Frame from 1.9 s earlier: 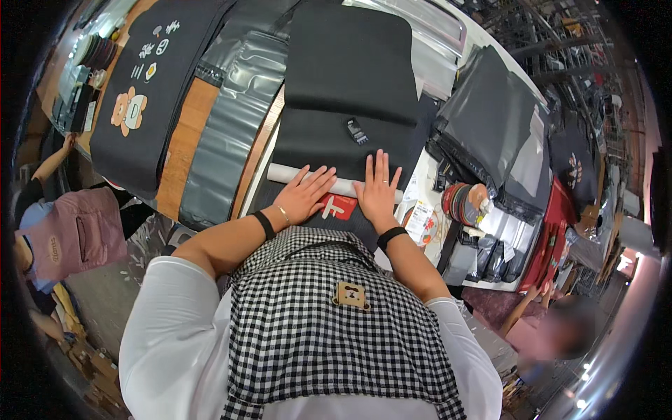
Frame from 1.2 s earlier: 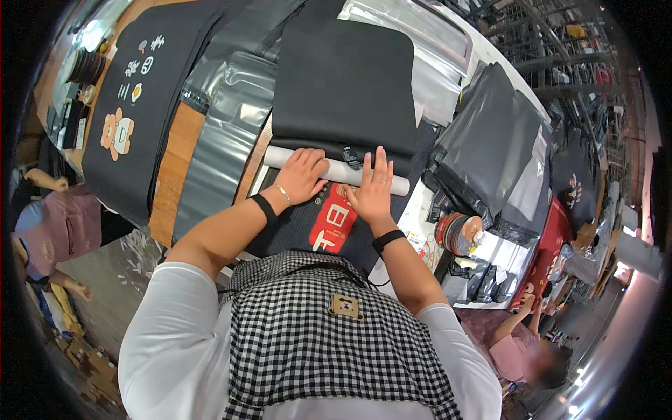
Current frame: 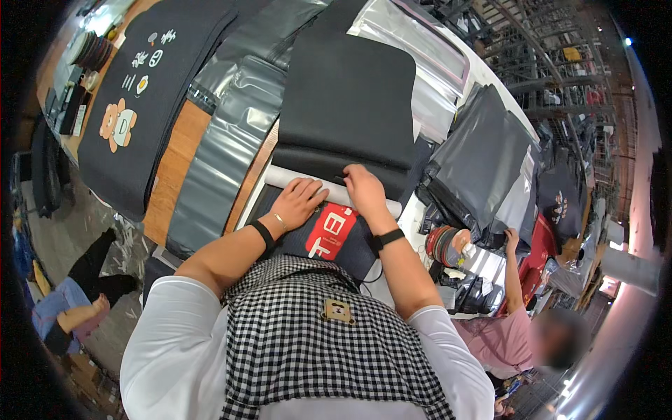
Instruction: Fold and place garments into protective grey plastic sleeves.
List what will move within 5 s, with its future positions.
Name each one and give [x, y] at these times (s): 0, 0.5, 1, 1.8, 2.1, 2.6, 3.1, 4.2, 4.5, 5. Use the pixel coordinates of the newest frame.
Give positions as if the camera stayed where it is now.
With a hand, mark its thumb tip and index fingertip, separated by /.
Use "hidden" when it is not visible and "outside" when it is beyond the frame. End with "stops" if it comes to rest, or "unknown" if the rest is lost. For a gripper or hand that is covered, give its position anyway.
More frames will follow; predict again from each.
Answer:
black mat with light grey backing: [342, 124] [348, 119] [332, 166] [345, 139] [346, 136] [330, 170] [335, 158] [341, 172] [352, 153] [341, 174]
left hand: [316, 203]/[327, 190] [330, 173]/[330, 162] [292, 252]/[305, 235] [315, 217]/[331, 184] [314, 210]/[325, 184] [294, 248]/[307, 226] [305, 237]/[317, 211] [322, 167]/[332, 140] [342, 178]/[357, 151] [316, 177]/[334, 157]
right hand: [349, 182]/[348, 175] [353, 189]/[358, 164] [330, 258]/[328, 244] [339, 221]/[352, 202] [348, 211]/[355, 189] [328, 259]/[331, 234] [332, 231]/[345, 197] [330, 244]/[350, 213] [361, 161]/[380, 141] [357, 196]/[364, 166]

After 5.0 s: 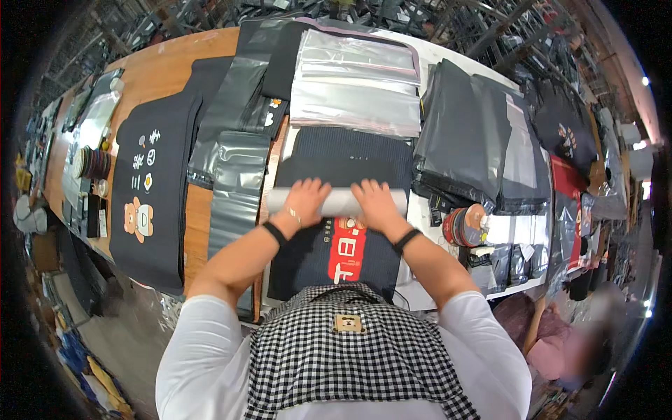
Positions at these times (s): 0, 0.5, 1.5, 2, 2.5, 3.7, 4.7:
black mat with light grey backing: [338, 201] [337, 272] [333, 272] [336, 268] [332, 270] [333, 268] [348, 270]
clear plastic bag: hidden hidden [359, 115] [358, 114] [359, 111] [343, 163] [347, 183]
left hand: [318, 212]/[327, 189] [339, 203]/[342, 197] [342, 111]/[340, 109] [342, 108]/[343, 106] [338, 110]/[341, 107] [320, 212]/[321, 207] [322, 261]/[326, 245]
right hand: [361, 214]/[355, 186] [363, 272]/[357, 263] [358, 276]/[347, 264] [358, 273]/[349, 263] [355, 275]/[346, 264] [358, 268]/[351, 259] [378, 253]/[386, 232]

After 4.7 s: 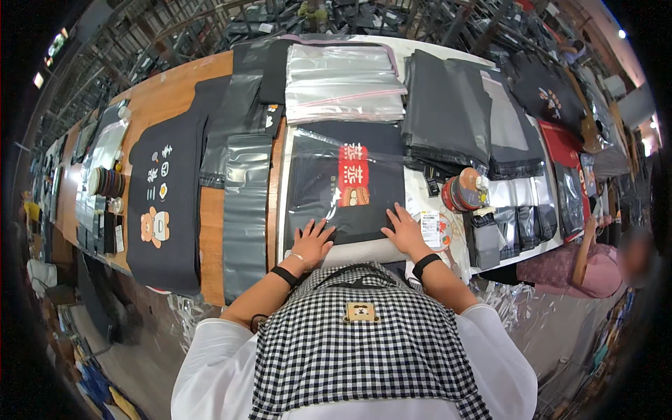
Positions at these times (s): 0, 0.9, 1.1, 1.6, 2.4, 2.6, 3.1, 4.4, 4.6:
black mat with light grey backing: [357, 251] [345, 219] [345, 201] [344, 187] [347, 214] [349, 221] [348, 247] [342, 251] [344, 251]
clear plastic bag: [344, 173] [344, 173] [347, 165] [349, 166] [348, 209] [349, 218] [349, 245] [340, 248] [342, 248]
left hand: [331, 244]/[333, 229] [337, 226]/[335, 202] [333, 228]/[330, 190] [326, 207]/[332, 178] [341, 199]/[336, 191] [343, 223]/[339, 210] [343, 233]/[337, 231] [339, 250]/[335, 240] [338, 254]/[333, 241]
right hand: [383, 231]/[388, 209] [364, 210]/[365, 195] [359, 198]/[357, 182] [363, 204]/[356, 176] [364, 233]/[357, 197] [364, 236]/[356, 208] [365, 256]/[355, 230] [361, 250]/[355, 239] [362, 253]/[354, 242]

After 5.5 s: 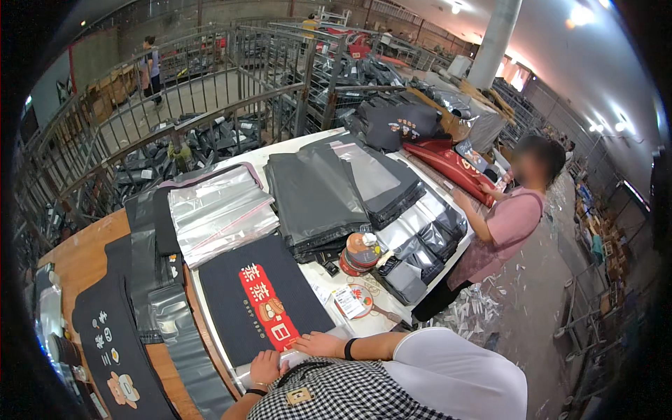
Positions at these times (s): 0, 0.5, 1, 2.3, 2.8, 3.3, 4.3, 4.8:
black mat with light grey backing: [291, 357] [291, 357] [289, 360] [282, 359] [293, 330] [283, 339] [300, 337] [298, 335]
clear plastic bag: [291, 357] [291, 357] [289, 360] [282, 359] [293, 330] [283, 339] [300, 337] [298, 335]
grey plastic sleeve: [187, 357] [187, 357] [187, 357] [197, 356] [196, 357] [196, 369] [217, 341] [217, 338]
left hand: [287, 363]/[278, 357] [287, 364]/[278, 358] [286, 367]/[277, 360] outside [224, 419]/[221, 414] [234, 368]/[228, 357] [268, 378]/[266, 372] [269, 377]/[266, 371]
right hand: [307, 350]/[293, 344] [306, 352]/[293, 346] [304, 353]/[290, 347] [310, 343]/[296, 339] [327, 350]/[325, 325] [329, 349]/[328, 324] [322, 354]/[322, 329] [324, 354]/[323, 329]

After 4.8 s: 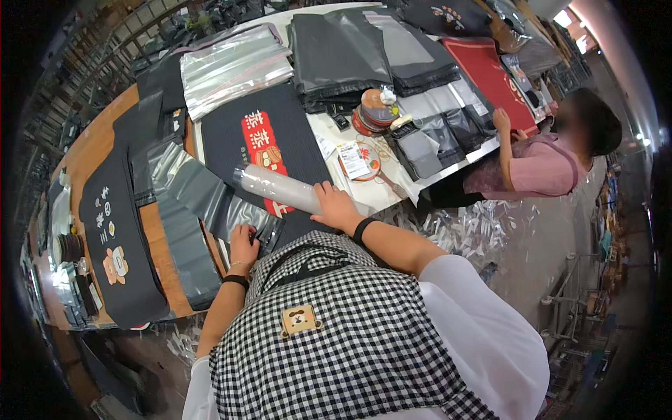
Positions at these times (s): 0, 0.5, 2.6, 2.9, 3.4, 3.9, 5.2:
black mat with light grey backing: [291, 192] [291, 201] [293, 223] [291, 181] [288, 217] [287, 230] hidden
clear plastic bag: [291, 192] [291, 201] [293, 223] [291, 181] [288, 217] [287, 230] hidden
grey plastic sleeve: [210, 196] [207, 200] [201, 201] [252, 111] [237, 144] [245, 156] [275, 169]
left hand: [254, 240]/[252, 232] [258, 234]/[254, 230] [274, 228]/[270, 229] [259, 148]/[260, 144] [264, 201]/[260, 198] [267, 220]/[265, 221] [293, 250]/[286, 256]
right hand: [315, 219]/[319, 188] [333, 226]/[330, 193] [313, 234]/[317, 219] [286, 190]/[298, 175] [293, 189]/[295, 175] [292, 202]/[295, 201] [319, 238]/[324, 241]

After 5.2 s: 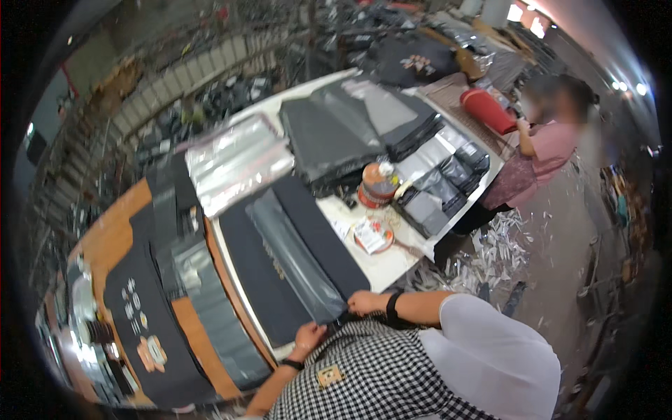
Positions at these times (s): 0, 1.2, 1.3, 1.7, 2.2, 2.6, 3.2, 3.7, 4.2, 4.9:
grey plastic sleeve: [294, 255] [294, 262] [294, 264] [294, 262] [297, 265] [297, 271] [308, 281] [296, 269] [293, 267] [283, 258]
left hand: [327, 326]/[320, 332] [329, 335]/[328, 333] [329, 336]/[328, 333] [331, 335]/[331, 331] [335, 336]/[332, 331] [335, 335]/[337, 329] [338, 340]/[337, 335] [320, 324]/[324, 302] [297, 302]/[300, 311] [320, 287]/[295, 264]
right hand: [349, 310]/[353, 311] [329, 329]/[325, 325] [325, 330]/[321, 326] [333, 336]/[327, 331] [335, 337]/[330, 329] [362, 319]/[362, 315] [403, 320]/[402, 318] [350, 303]/[329, 305] [321, 290]/[331, 296] [376, 245]/[368, 233]

